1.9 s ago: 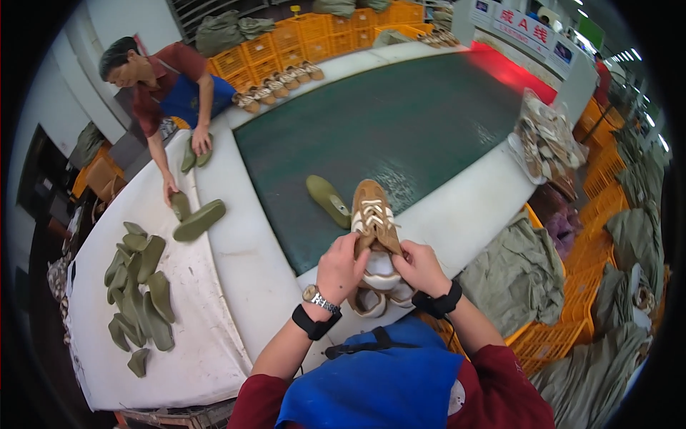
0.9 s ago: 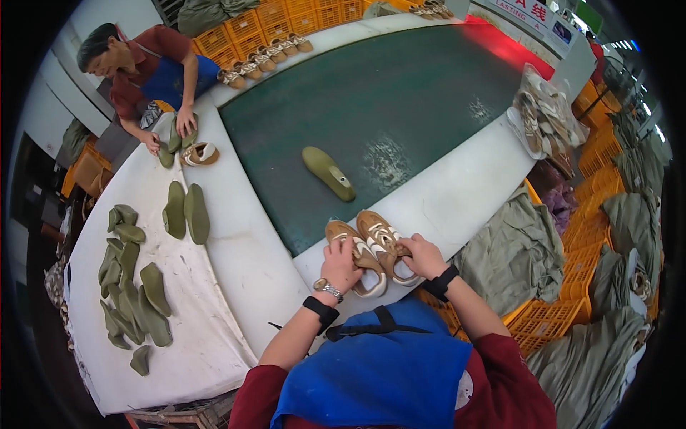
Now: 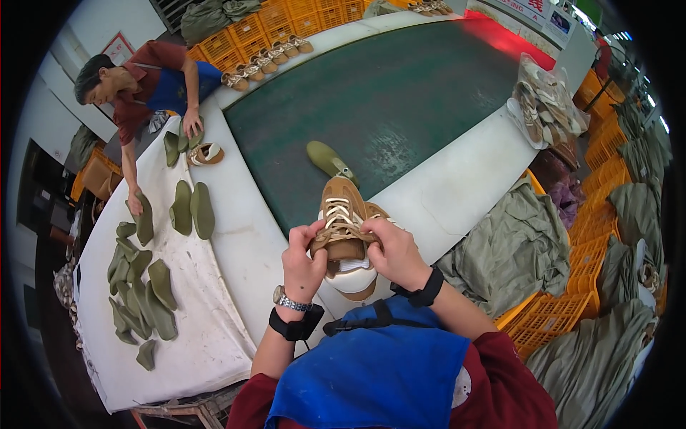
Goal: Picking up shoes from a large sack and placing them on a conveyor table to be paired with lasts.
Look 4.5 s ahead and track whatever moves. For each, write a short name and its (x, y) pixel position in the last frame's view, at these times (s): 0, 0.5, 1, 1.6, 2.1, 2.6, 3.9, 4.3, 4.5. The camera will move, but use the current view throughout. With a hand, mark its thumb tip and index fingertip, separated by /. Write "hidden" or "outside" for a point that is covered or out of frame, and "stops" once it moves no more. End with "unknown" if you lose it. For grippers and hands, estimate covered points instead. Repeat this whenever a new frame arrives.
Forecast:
brown and white sneaker: (345, 236) (344, 231) (352, 221) (325, 221) (276, 190) (288, 137) (300, 126) stops
green shoe last: (202, 210) (202, 210) (202, 210) (202, 210) (202, 210) (202, 210) (287, 188) (290, 189) (298, 184)
left hand: (321, 247)/(313, 231) (329, 250)/(318, 238) (342, 249)/(346, 252) (329, 230)/(328, 217) (295, 211)/(287, 197) (220, 237)/(205, 226) (279, 236)/(268, 220) (321, 250)/(314, 237) (356, 251)/(347, 234)
right hand: (376, 244)/(365, 228) (369, 251)/(349, 245) (379, 240)/(381, 226) (357, 228)/(356, 212) (323, 235)/(312, 221) (314, 154)/(306, 145) (307, 209)/(304, 187) (305, 207)/(302, 187) (364, 194)/(358, 187)

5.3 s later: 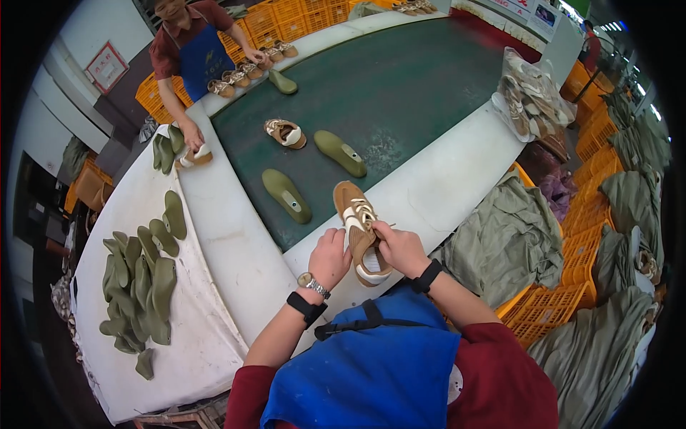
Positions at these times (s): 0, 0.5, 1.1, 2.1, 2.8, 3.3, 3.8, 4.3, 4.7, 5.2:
brown and white sneaker: (361, 233) (359, 236) (350, 233) (343, 224) (294, 223) (272, 206) (256, 167) (259, 161) stops
left hand: (347, 247)/(343, 235) (351, 250)/(340, 234) (339, 238)/(333, 238) (322, 257)/(334, 249) (277, 229)/(274, 216) (265, 230)/(252, 212) (256, 263)/(246, 254) (323, 279)/(320, 264) (397, 280)/(406, 264) (487, 310)/(498, 302)
right hand: (383, 241)/(376, 224) (367, 243)/(355, 231) (364, 240)/(350, 231) (378, 222)/(379, 204) (311, 233)/(302, 209) (289, 232)/(287, 219) (269, 187)/(263, 173) (351, 193)/(342, 188) (566, 272)/(568, 258) unknown

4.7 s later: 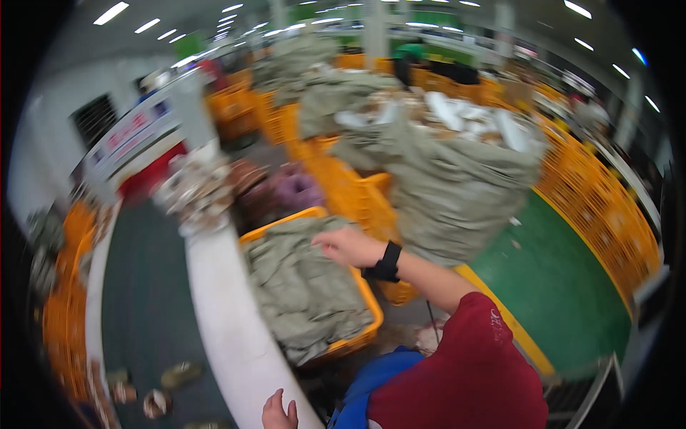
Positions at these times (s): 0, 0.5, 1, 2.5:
bunch of brown and white sneakers: hidden (527, 137) (527, 137) (299, 193)
left hand: (295, 403)/(284, 392) (346, 334)/(342, 322) (348, 295)/(342, 287) (252, 367)/(236, 355)
right hand: (333, 251)/(321, 244) (539, 146)/(542, 141) (534, 145)/(556, 133) (389, 166)/(373, 148)

